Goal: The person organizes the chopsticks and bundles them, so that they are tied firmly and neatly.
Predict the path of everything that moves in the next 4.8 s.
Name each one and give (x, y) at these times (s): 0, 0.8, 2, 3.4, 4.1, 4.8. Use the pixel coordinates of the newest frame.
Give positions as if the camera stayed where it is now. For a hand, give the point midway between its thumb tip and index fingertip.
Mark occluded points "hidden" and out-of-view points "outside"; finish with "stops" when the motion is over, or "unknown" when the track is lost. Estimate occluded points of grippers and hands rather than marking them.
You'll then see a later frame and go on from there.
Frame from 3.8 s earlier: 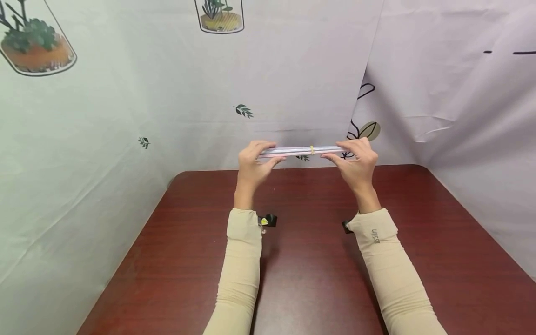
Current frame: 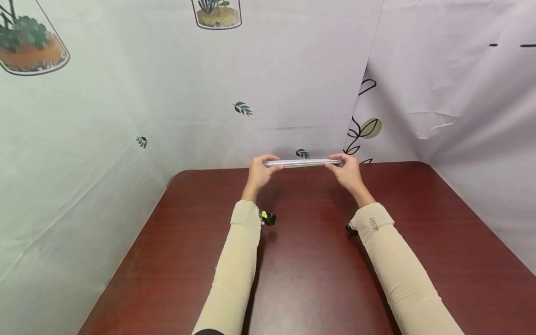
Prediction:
bundle of white chopsticks with rubber band: (303, 163) (303, 166) (302, 174) (302, 183) stops
left hand: (278, 162) (276, 166) (276, 174) (277, 184) (273, 183) (275, 174)
right hand: (325, 161) (323, 164) (325, 173) (324, 182) (328, 179) (332, 178)

